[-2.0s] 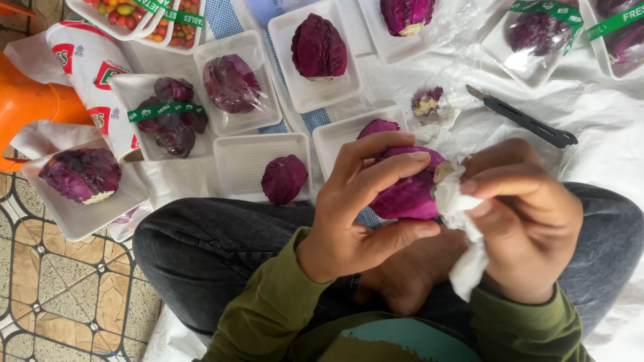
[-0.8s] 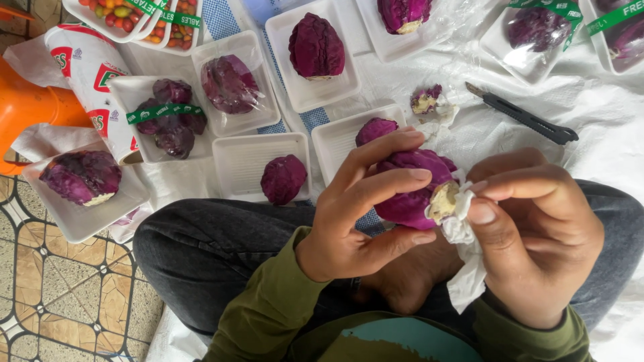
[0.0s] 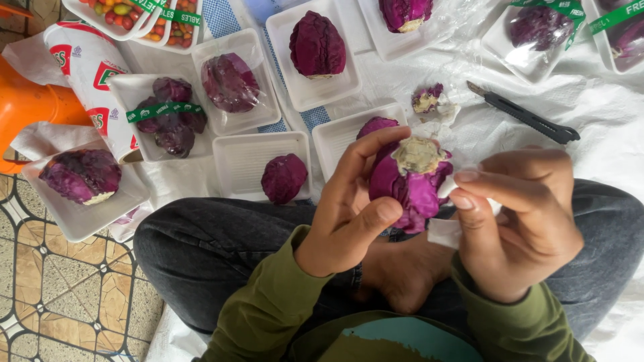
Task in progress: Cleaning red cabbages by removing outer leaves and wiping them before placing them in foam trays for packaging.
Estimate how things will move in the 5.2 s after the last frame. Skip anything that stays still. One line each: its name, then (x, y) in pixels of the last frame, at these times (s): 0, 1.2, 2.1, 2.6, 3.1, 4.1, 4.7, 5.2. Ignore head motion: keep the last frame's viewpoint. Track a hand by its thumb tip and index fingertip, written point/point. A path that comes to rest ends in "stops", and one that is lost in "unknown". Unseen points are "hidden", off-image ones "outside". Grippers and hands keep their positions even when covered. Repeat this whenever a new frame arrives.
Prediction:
small red cabbage: (411, 183) (399, 152) (418, 194) (385, 151) (394, 175) (367, 138) (373, 142) (362, 128)
crumpled white tissue: (451, 206) (441, 188) (451, 203) (403, 197) (424, 192) (378, 173) (404, 162) (370, 182)
left hand: (400, 209)/(407, 130) (360, 153)/(382, 101) (408, 218)/(425, 143) (363, 161)/(387, 109) (399, 199)/(408, 127) (353, 143)/(381, 135) (358, 143)/(370, 130) (333, 138)/(355, 125)
right hand: (446, 185)/(462, 177) (433, 179)/(447, 157) (449, 168)/(456, 159) (401, 189)/(407, 177) (424, 165)/(434, 156) (376, 185)/(377, 162) (400, 166)/(406, 137) (374, 191)/(372, 167)

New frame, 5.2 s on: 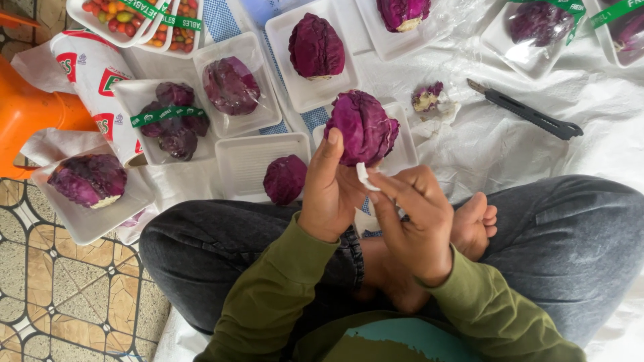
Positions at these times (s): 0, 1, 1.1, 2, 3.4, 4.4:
small red cabbage: (360, 128) (369, 139) (366, 133) (375, 150) (399, 174) (378, 151)
crumpled white tissue: (368, 181) (400, 155) (387, 165) (395, 183) (431, 167) (406, 161)
left hand: (332, 138)/(354, 125) (356, 145)/(360, 108) (351, 143)/(354, 107) (361, 155)/(381, 135) (409, 207)/(407, 128) (391, 177)/(378, 107)
right hand: (373, 190)/(371, 166) (408, 166)/(401, 140) (389, 174)/(386, 149) (399, 178)/(396, 169) (429, 153)/(432, 145) (405, 166)/(403, 159)

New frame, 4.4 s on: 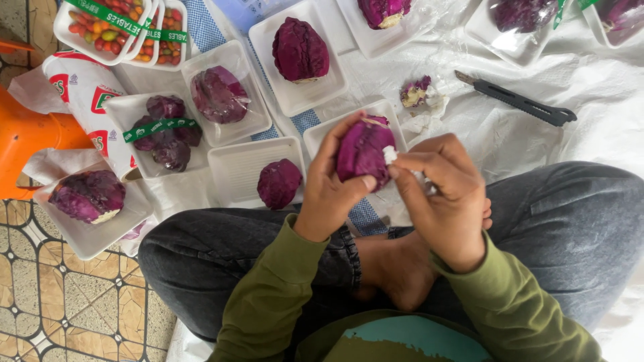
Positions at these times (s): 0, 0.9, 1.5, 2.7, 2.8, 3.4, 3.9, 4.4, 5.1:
small red cabbage: (366, 152) (386, 175) (351, 151) (354, 142) (352, 144) (364, 147) (381, 167) (360, 148) (359, 149)
crumpled white tissue: (394, 161) (413, 156) (381, 196) (377, 178) (373, 178) (394, 159) (409, 162) (384, 169) (374, 176)
left hand: (380, 178)/(364, 108) (396, 205)/(393, 132) (313, 136)/(365, 120) (337, 143)/(352, 116) (338, 144)/(347, 115) (348, 146)/(361, 116) (373, 174)/(379, 131) (346, 147)/(360, 114) (342, 147)/(357, 111)
right hand: (394, 166)/(391, 159) (413, 156)/(416, 147) (380, 189)/(376, 185) (376, 178)/(373, 174) (375, 177)/(370, 176) (394, 161)/(391, 157) (416, 150)/(416, 148) (386, 168)/(384, 167) (382, 170)/(381, 168)

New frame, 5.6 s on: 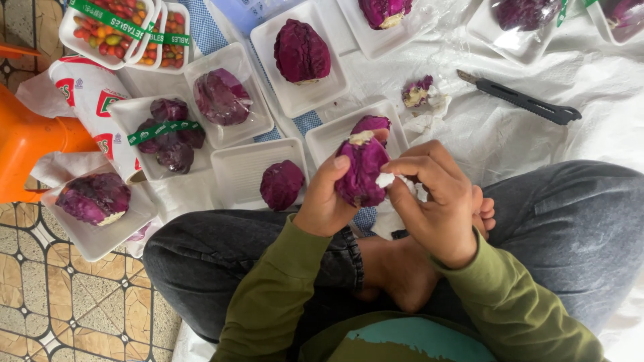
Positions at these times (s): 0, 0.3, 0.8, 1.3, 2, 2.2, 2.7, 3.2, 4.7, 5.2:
small red cabbage: (362, 170) (387, 191) (367, 155) (351, 141) (361, 139) (359, 138) (361, 134) (367, 140) (317, 134) (332, 146)
crumpled white tissue: (388, 183) (415, 166) (390, 157) (377, 187) (373, 176) (375, 171) (382, 164) (403, 153) (450, 116) (435, 126)
left hand: (343, 158)/(377, 131) (375, 186)/(393, 153) (336, 147)/(363, 112) (329, 138)/(354, 120) (342, 138)/(364, 122) (326, 135)/(367, 125) (323, 132)/(365, 126) (350, 146)/(352, 114) (326, 145)/(295, 107) (345, 148)/(322, 132)
right hand: (391, 172)/(385, 172) (413, 154)/(415, 151) (398, 156)/(399, 152) (379, 179)/(379, 173) (371, 176)/(373, 176) (379, 175)/(373, 174) (377, 171)/(386, 154) (404, 152)/(409, 136) (456, 124)/(457, 115) (439, 118)/(442, 115)

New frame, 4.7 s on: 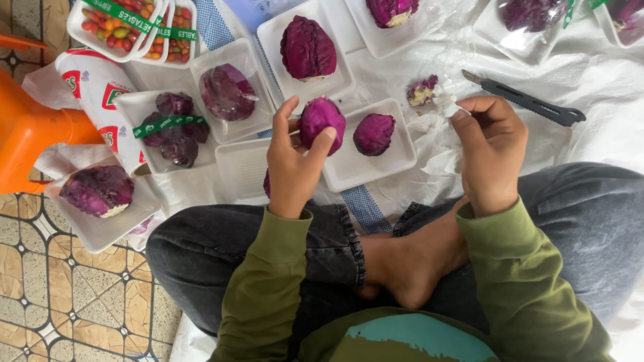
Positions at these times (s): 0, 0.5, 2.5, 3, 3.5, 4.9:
small red cabbage: (322, 125) (337, 138) (370, 128) stops
crumpled white tissue: (451, 111) (437, 119) (407, 124) (404, 121) (411, 128) (429, 132)
small dark red cabbage: (268, 183) (268, 183) (268, 183) (268, 183) (268, 183) (311, 165)
left hand: (330, 137)/(299, 100) (346, 143)/(324, 128) unknown
right hand: (457, 118)/(458, 109) (440, 113)/(443, 110) (410, 125)/(407, 121) (410, 123)/(407, 119) (419, 133)/(417, 130) (434, 118)/(436, 114)

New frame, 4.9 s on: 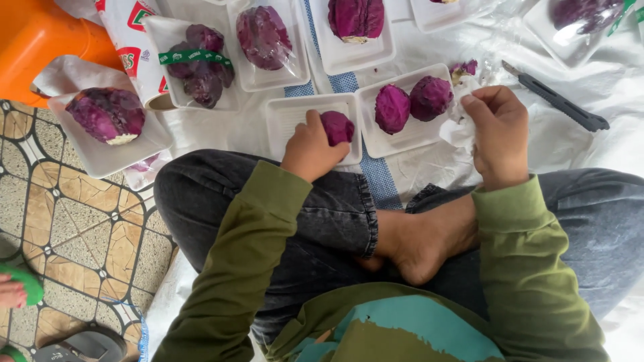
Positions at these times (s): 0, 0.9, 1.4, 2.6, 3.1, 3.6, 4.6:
crumpled white tissue: (459, 116) (457, 108) (459, 109) (475, 91) stops
small dark red cabbage: (335, 130) (359, 117) (326, 132) (311, 135) stops
plastic-wrapped foam tray with red cabbage: (267, 39) (267, 39) (267, 39) (261, 42) (252, 32) (250, 33) (377, 132)
small piece of white tissue: hidden hidden hidden (417, 140) (413, 146) (408, 135) (427, 67)
left hand: (346, 145)/(321, 124) (361, 121)/(353, 108) (333, 148)/(304, 110) (238, 32)/(242, 63) (236, 27)/(260, 44) (220, 44)/(230, 33) (327, 120)/(351, 113)
right hand: (470, 100)/(473, 96) (465, 111)/(472, 92) (465, 112)/(475, 92) (416, 143)/(417, 134) (411, 152)/(412, 131) (415, 148)/(407, 130) (441, 77)/(427, 62)

